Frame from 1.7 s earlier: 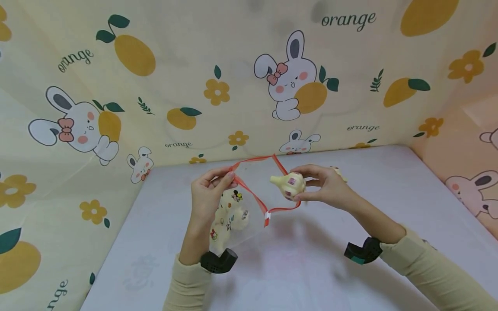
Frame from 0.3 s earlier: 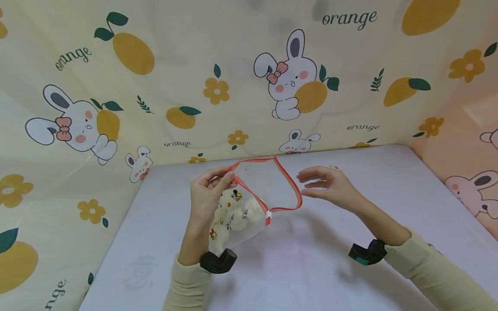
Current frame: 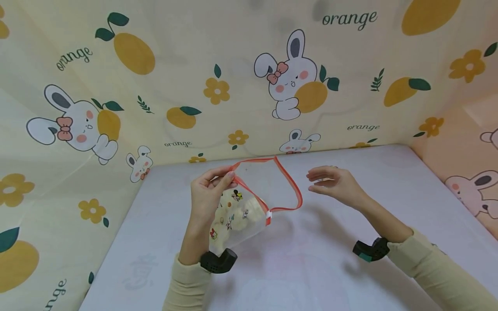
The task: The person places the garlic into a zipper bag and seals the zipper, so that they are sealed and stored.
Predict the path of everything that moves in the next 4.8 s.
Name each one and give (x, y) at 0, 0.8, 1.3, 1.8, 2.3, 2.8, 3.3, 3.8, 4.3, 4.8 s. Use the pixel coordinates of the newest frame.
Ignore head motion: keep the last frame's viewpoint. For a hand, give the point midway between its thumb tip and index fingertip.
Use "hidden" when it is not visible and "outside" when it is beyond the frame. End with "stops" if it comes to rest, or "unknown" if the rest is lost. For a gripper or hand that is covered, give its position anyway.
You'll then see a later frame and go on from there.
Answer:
right hand: (312, 182) (328, 174) (336, 171) (341, 168) (341, 171) (339, 172) (337, 174) stops

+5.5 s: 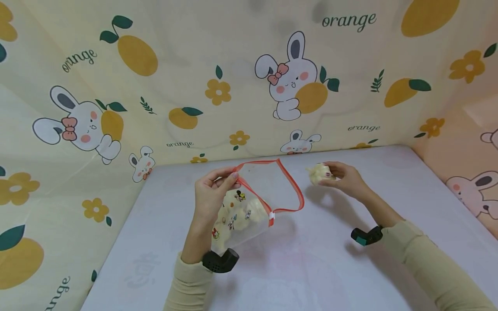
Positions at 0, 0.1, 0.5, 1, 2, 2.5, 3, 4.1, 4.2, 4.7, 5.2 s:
white garlic bulb: (320, 175) (318, 174) (314, 176) (310, 176) (309, 174) (305, 178) (300, 183) (279, 194) (274, 202) stops
right hand: (326, 172) (324, 172) (320, 173) (317, 173) (315, 174) (312, 177) (306, 181) (286, 192) (284, 193) (293, 194) (306, 195)

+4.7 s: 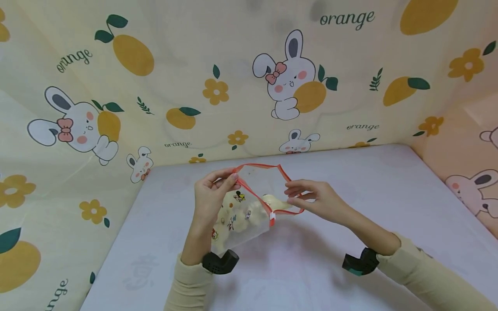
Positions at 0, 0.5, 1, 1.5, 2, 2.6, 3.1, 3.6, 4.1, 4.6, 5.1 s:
clear cartoon-print zipper bag with red seal: (252, 208) (252, 208) (251, 208) (253, 210) (254, 211) (258, 213) (260, 214) (259, 216) stops
white garlic bulb: (273, 204) (272, 204) (272, 204) (273, 204) (275, 206) (275, 210) (276, 211) (277, 214) (278, 218) (280, 218) hidden
left hand: (240, 174) (240, 174) (239, 175) (241, 176) (244, 177) (255, 181) (263, 185) (274, 194) (282, 199) (290, 204) (299, 207)
right hand: (291, 194) (305, 195) (311, 198) (308, 204) (306, 207) stops

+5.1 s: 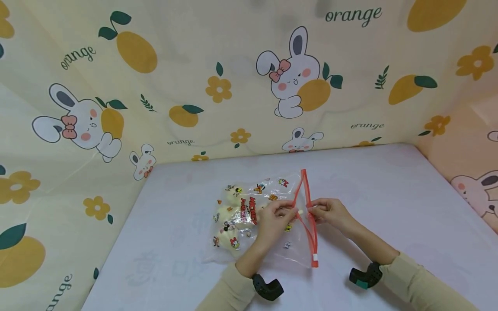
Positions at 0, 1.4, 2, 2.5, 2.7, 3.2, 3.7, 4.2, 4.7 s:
clear cartoon-print zipper bag with red seal: (263, 218) (265, 220) (265, 220) (265, 220) (261, 218) (251, 212) stops
white garlic bulb: hidden (288, 216) (288, 216) (287, 217) (283, 214) (273, 206) stops
left hand: (301, 207) (310, 232) (319, 270) (324, 281) (322, 274) (311, 252) stops
right hand: (312, 209) (323, 230) (327, 257) (325, 262) (320, 258) (308, 244) (308, 248) stops

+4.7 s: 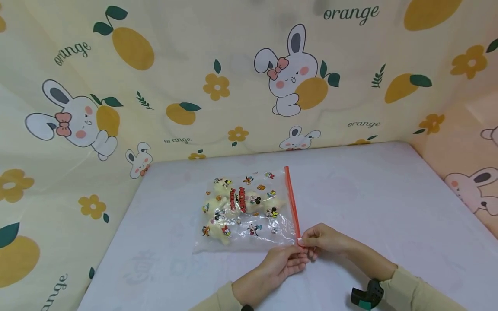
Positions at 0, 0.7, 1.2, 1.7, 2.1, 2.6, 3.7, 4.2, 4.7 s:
right hand: (305, 247) (304, 247) (303, 245) (302, 242) (301, 242) (301, 240) (299, 236) (299, 235) (298, 232)

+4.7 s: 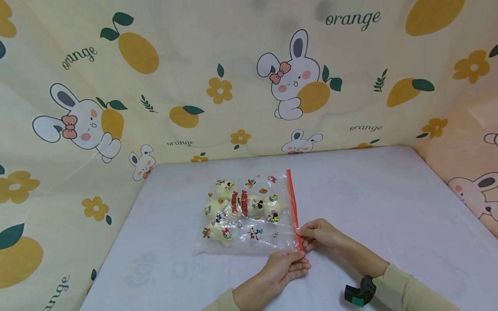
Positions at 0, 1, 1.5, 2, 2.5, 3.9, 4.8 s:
right hand: (300, 236) (300, 233) (299, 231) (299, 229) (298, 228) (298, 224) (297, 221)

